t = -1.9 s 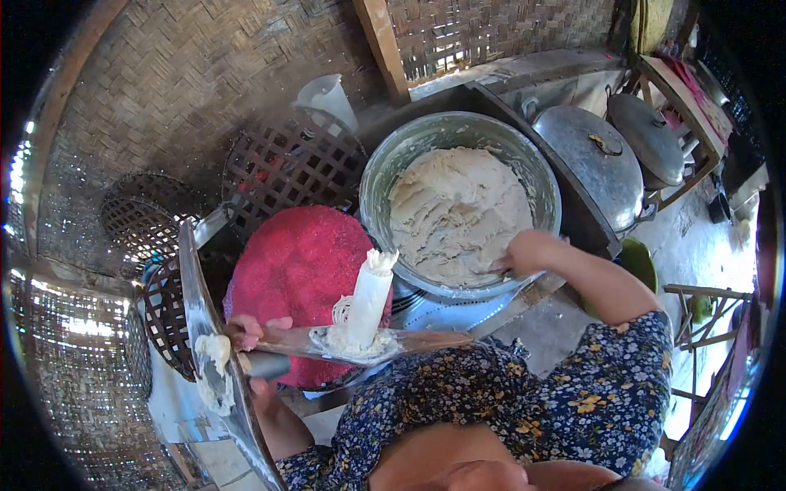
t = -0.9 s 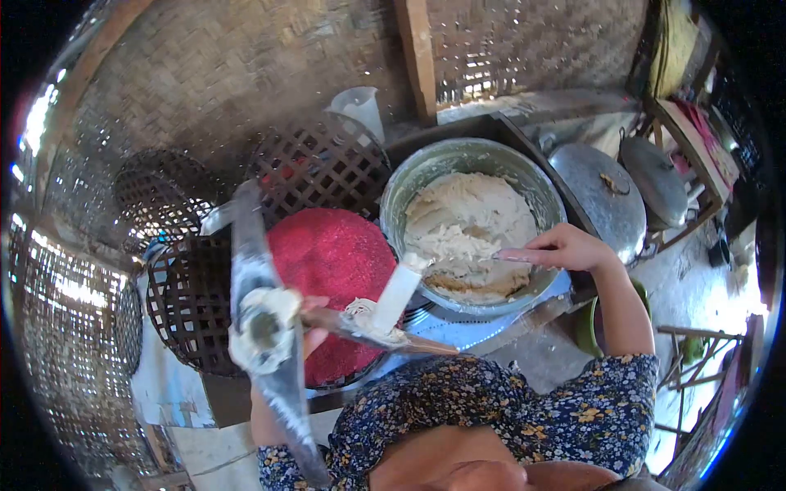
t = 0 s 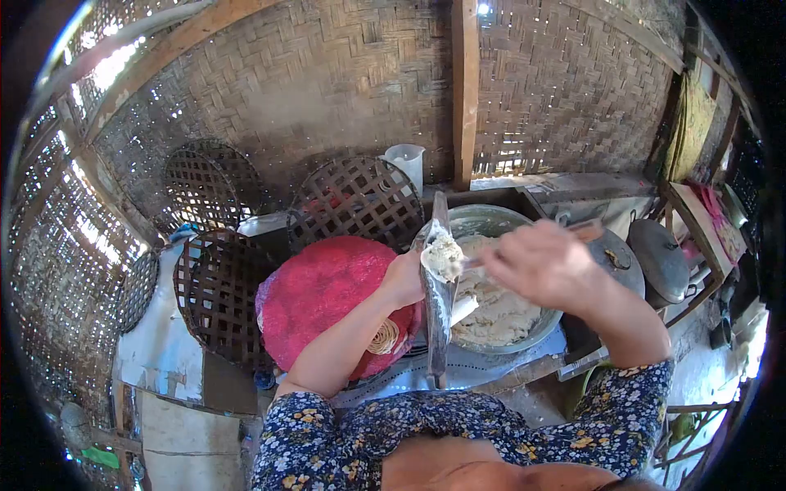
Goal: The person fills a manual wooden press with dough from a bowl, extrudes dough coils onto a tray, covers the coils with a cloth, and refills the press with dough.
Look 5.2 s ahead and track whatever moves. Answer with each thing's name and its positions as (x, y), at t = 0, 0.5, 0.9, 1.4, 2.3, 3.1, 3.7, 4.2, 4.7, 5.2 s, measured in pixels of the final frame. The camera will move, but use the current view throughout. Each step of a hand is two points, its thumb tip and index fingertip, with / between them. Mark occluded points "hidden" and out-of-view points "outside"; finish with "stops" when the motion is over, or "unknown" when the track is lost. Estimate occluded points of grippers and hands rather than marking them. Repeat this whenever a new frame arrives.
dark wooden press base with metal barrel: (440, 268) (405, 256) (446, 271) (430, 269) (442, 271) (446, 253) (431, 245) (429, 244) (341, 227) (315, 235)
wooden press plunger with white peg: (459, 313) (441, 318) (464, 311) (452, 314) (460, 309) (458, 301) (453, 303) (450, 306) (428, 295) (390, 302)
narrow wooden spatula: (489, 260) (491, 265) (530, 242) (515, 262) (526, 255) (486, 265) (503, 255) (506, 257) (519, 251) (465, 303)
left hand: (447, 275)/(444, 257) (430, 268)/(430, 248) (454, 280)/(446, 257) (440, 272)/(434, 253) (447, 275)/(443, 258) (438, 253)/(437, 238) (436, 251)/(434, 241) (434, 252)/(433, 242) (375, 247)/(377, 229) (325, 253)/(331, 234)
right hand: (511, 265)/(505, 254) (516, 277)/(524, 265) (560, 247)/(560, 232) (541, 270)/(543, 255) (551, 262)/(555, 246) (503, 281)/(507, 275) (510, 277)/(517, 273) (513, 276)/(518, 271) (525, 271)/(527, 267) (480, 312)/(482, 303)

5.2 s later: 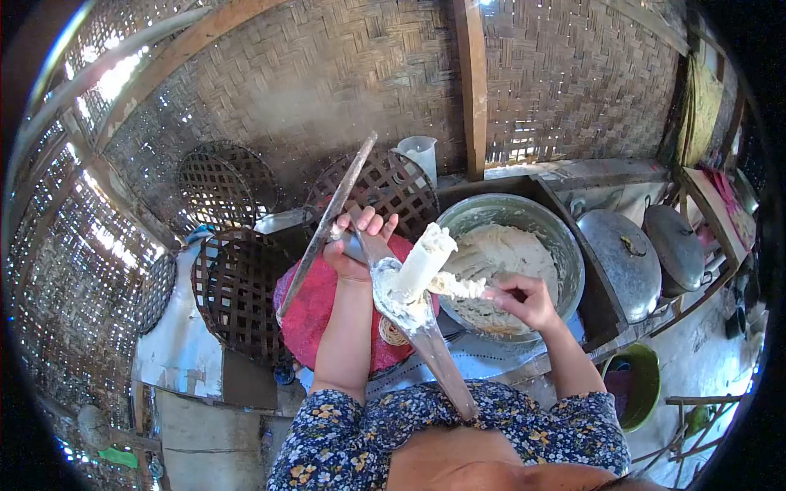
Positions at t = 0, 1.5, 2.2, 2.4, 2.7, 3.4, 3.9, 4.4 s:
dark wooden press base with metal barrel: (329, 228) (259, 288) (315, 319) (316, 312) (317, 314) (283, 339) (310, 322) (278, 328)
wooden press plunger with white peg: (405, 292) (376, 261) (380, 283) (368, 287) (317, 297) (299, 302) (322, 302) (291, 311)
narrow wooden spatula: (481, 292) (530, 281) hidden hidden hidden hidden (383, 352) (383, 352)
left hand: (340, 246)/(345, 227) (322, 281)/(289, 257) (335, 335)/(324, 304) (332, 329)/(323, 308) (336, 332)/(329, 311) (211, 325)/(216, 239) (225, 276)/(242, 274) (193, 291)/(206, 296)
right hand: (496, 300)/(498, 291) (530, 282)/(532, 272) (378, 323)/(383, 245) (376, 347)/(369, 267) (355, 357)/(318, 292) (409, 350)/(378, 355) (383, 322)/(384, 327) (376, 348)/(373, 323)

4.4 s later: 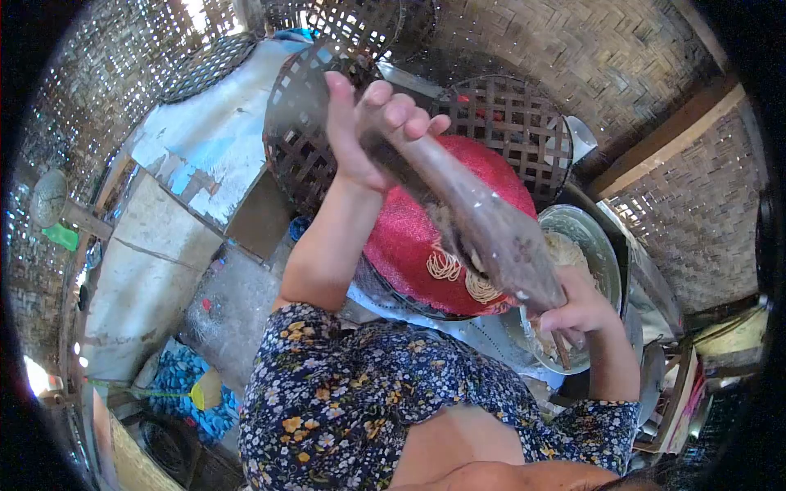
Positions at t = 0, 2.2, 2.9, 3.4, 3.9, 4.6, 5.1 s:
dark wooden press base with metal barrel: (450, 231) (484, 223) (393, 213) (385, 212) (378, 226) (419, 188) (522, 208)
wooden press plunger with white peg: (491, 227) (517, 222) (429, 206) (436, 212) (432, 228) (467, 203) (550, 194)
left hand: (327, 81)/(368, 105) (385, 99)/(436, 105) (272, 106)/(318, 74) (240, 101)/(295, 54) (233, 112)/(300, 63) (422, 191)/(434, 205) (404, 188)/(403, 151)
right hand: (542, 333)/(518, 286) (549, 307)/(522, 279) (483, 259)/(472, 259) (494, 283)/(484, 240) (491, 299)/(481, 257) (506, 270)/(501, 245) (577, 259)/(545, 266)

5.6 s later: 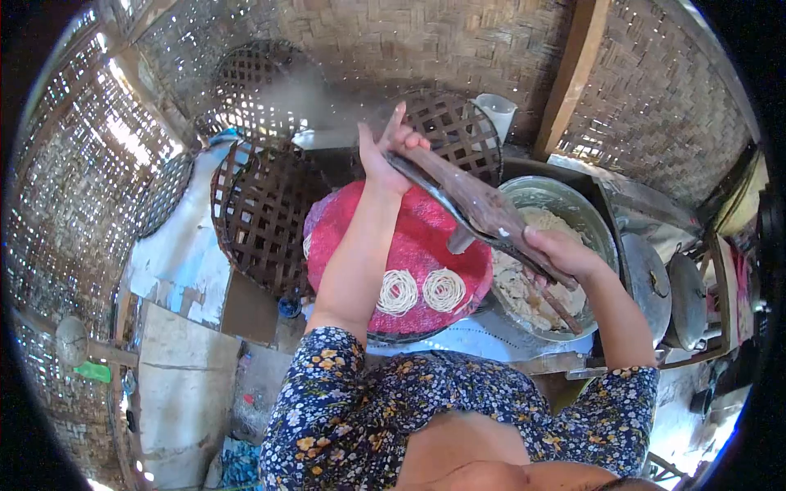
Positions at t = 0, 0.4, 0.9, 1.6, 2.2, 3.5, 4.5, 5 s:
dark wooden press base with metal barrel: (467, 225) (459, 232) (449, 221) (440, 227) (472, 229) (475, 192) (489, 272) (486, 236)
wooden press plunger with white peg: (479, 206) (480, 220) (480, 214) (468, 218) (494, 217) (498, 179) (649, 313) (593, 245)
narrow wooden spatula: (559, 309) (559, 309) (559, 309) (559, 309) (559, 309) hidden hidden (553, 292)
left hand: (354, 125)/(401, 104) (357, 137)/(397, 121) (332, 117)/(378, 102) (321, 116)/(362, 117) (451, 159)/(472, 170) (506, 213)/(497, 170) (500, 282)/(511, 262) (521, 255)/(523, 207)
right hand: (525, 227)/(518, 257) (523, 243)/(527, 266) (531, 251)/(530, 253) (514, 263)/(517, 258) (537, 267)/(541, 268) (533, 241)/(525, 242) (705, 296)/(728, 267) (577, 292)/(581, 274)

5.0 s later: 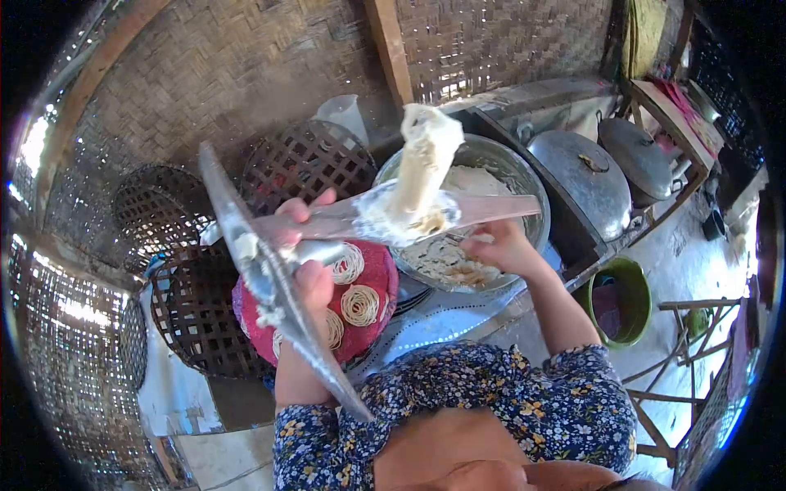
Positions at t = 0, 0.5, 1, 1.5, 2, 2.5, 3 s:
dark wooden press base with metal barrel: (270, 280) (227, 308) (205, 330) (222, 319) (239, 316) (242, 318) (327, 260)
wooden press plunger with white peg: (403, 209) (355, 268) (323, 306) (338, 292) (354, 298) (358, 302) (380, 290)
narrow wooden spatula: (479, 239) (492, 230) (462, 258) (486, 237) (487, 266) (481, 265) (514, 201)
left hand: (318, 272)/(296, 230) (261, 328)/(248, 267) (226, 362)/(224, 304) (250, 331)/(243, 283) (285, 334)/(265, 288) (289, 335)/(266, 286) (339, 259)/(333, 237)
right hand: (475, 239)/(473, 217) (506, 235)/(508, 232) (478, 266)/(480, 259) (498, 237)/(508, 240) (495, 266)/(507, 263) (493, 270)/(498, 260) (535, 216)/(523, 206)

